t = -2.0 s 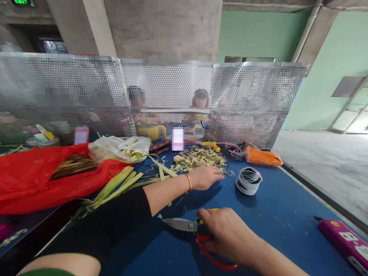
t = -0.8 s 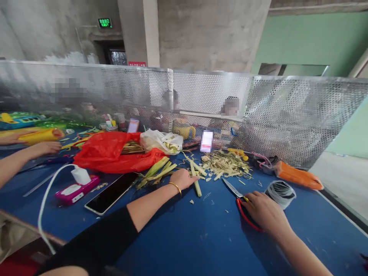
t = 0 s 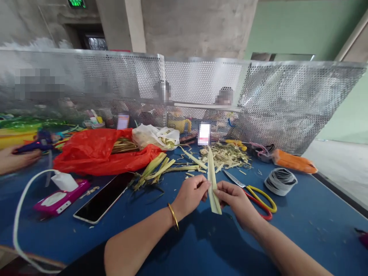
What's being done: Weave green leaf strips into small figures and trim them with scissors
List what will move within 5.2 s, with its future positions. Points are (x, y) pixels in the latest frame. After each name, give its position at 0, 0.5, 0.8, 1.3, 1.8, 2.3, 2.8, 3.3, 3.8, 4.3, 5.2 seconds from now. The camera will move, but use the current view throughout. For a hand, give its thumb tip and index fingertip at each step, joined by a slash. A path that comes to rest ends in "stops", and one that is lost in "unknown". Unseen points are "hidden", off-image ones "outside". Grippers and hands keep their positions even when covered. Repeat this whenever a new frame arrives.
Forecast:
pale green leaf strip: (213, 184) (212, 193) (215, 198) (224, 204) (223, 217) (215, 227) (215, 229) (212, 226) (214, 223) (214, 217) (208, 203)
left hand: (210, 182)/(207, 193) (210, 191)/(207, 198) (213, 198)/(209, 203) (230, 201)/(222, 201) (222, 193)/(219, 195) (217, 189)/(217, 196) (215, 190)/(216, 198) (215, 186)/(214, 194) (213, 186)/(211, 193) (216, 189)/(212, 196) (204, 179)/(204, 186)
right hand: (212, 190)/(214, 197) (219, 201)/(212, 200) (218, 207)/(216, 210) (220, 188)/(224, 189) (219, 187)/(222, 191) (215, 188)/(218, 193) (215, 188)/(219, 195) (214, 189)/(215, 191) (214, 188)/(217, 192) (215, 188)/(218, 195) (217, 197)/(214, 202)

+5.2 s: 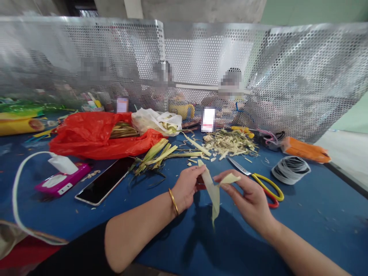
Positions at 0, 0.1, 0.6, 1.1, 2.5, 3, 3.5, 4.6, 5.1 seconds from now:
pale green leaf strip: (212, 190) (205, 186) (210, 186) (209, 180) (189, 195) (188, 193) (190, 198) (195, 210) (196, 210)
wide pale green leaf strip: (198, 146) (198, 146) (198, 146) (198, 146) (198, 146) (199, 141) (243, 189) (219, 209) (220, 215)
left hand: (208, 165)/(208, 172) (203, 163)/(204, 168) (194, 159)/(197, 160) (203, 159)/(207, 162) (196, 153)/(194, 159) (195, 154)/(195, 159) (203, 158)/(201, 163) (220, 179)/(214, 180) (219, 177)/(216, 182)
right hand: (223, 185)/(219, 189) (229, 190)/(221, 193) (281, 218)/(280, 237) (235, 179)/(235, 189) (213, 160)/(212, 159) (213, 146)/(213, 149) (247, 151)/(249, 156) (219, 173)/(222, 176) (214, 175)/(218, 178)

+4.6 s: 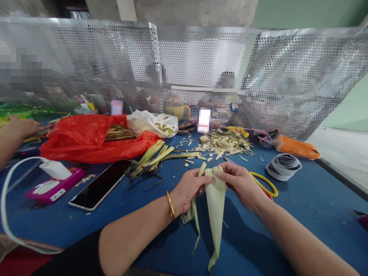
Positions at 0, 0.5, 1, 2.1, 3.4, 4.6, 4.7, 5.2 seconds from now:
pale green leaf strip: (193, 209) (193, 210) (192, 210) (191, 206) (189, 197) (194, 208) stops
wide pale green leaf strip: (216, 207) (216, 213) (212, 213) (208, 208) (219, 171) (216, 217) (217, 217) (219, 215)
left hand: (216, 178)/(211, 179) (215, 176)/(212, 182) (215, 172)/(211, 178) (214, 168)/(209, 175) (196, 158)/(189, 165) (220, 175)/(214, 182) (219, 171)/(213, 182) (217, 175)/(213, 181)
right hand: (215, 172)/(218, 175) (210, 174)/(215, 177) (213, 172)/(215, 176) (213, 172)/(217, 176) (326, 137)/(328, 143) (214, 180)/(211, 175) (209, 183)/(208, 179) (215, 174)/(215, 177)

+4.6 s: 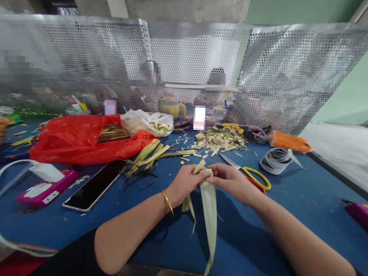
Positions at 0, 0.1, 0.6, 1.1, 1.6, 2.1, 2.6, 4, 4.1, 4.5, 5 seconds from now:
pale green leaf strip: (189, 204) (188, 204) (187, 204) (188, 204) (187, 205) (187, 205) (187, 206) (181, 184) (182, 190) (183, 201) (185, 202)
wide pale green leaf strip: (209, 211) (210, 211) (212, 209) (210, 212) (205, 208) (202, 206) (205, 205) (191, 181) (193, 184) (207, 200) (202, 200)
left hand: (214, 170)/(209, 178) (212, 167)/(207, 178) (211, 171)/(207, 177) (208, 171)/(206, 178) (208, 168)/(204, 176) (210, 168)/(206, 175) (213, 168)/(207, 176) (185, 150)/(186, 154) (193, 152)/(193, 157) (209, 163)/(205, 175) (210, 165)/(206, 175)

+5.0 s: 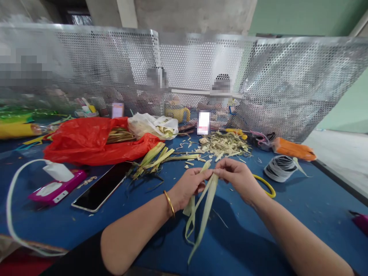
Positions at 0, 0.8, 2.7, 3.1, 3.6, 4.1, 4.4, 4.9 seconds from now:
pale green leaf strip: (191, 207) (197, 206) hidden (204, 169) (190, 192) (215, 179) stops
wide pale green leaf strip: (208, 205) (201, 203) hidden (204, 169) (190, 192) (215, 179) stops
left hand: (216, 171)/(211, 181) (215, 171)/(220, 188) (207, 162)/(213, 177) (208, 171)/(209, 177) (204, 164)/(204, 172) (217, 180)/(217, 192) (214, 180)/(212, 190) (216, 182)/(214, 186)

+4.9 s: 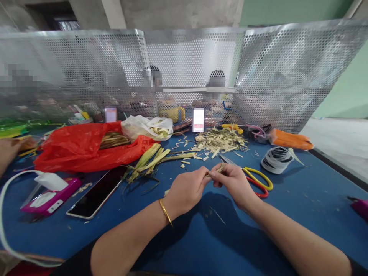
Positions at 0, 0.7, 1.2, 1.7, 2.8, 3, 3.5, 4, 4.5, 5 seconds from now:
scissors with red and yellow handles: (248, 176) (248, 176) (248, 176) (248, 176) (248, 176) (248, 176) (248, 176) (244, 178) (263, 211) (258, 223)
pale green leaf strip: (208, 176) (187, 202) (191, 209) (189, 202) (188, 196) stops
wide pale green leaf strip: (208, 176) (187, 202) (191, 209) (189, 202) (188, 196) stops
grey spool of thread: (276, 159) (276, 159) (276, 159) (262, 159) (248, 152) (239, 156) (267, 160) (272, 164) stops
left hand: (210, 178)/(209, 183) (209, 178)/(205, 186) (214, 187)/(210, 193) (205, 178)/(204, 184) (200, 172)/(199, 177) stops
right hand: (208, 171)/(212, 176) (253, 155)/(252, 158) (256, 156)/(255, 161) (233, 165)/(230, 168) (219, 165)/(222, 163) (230, 144)/(245, 137) (261, 156)/(261, 147) (256, 183)/(251, 178) (262, 205)/(257, 193) (246, 195)/(247, 198)

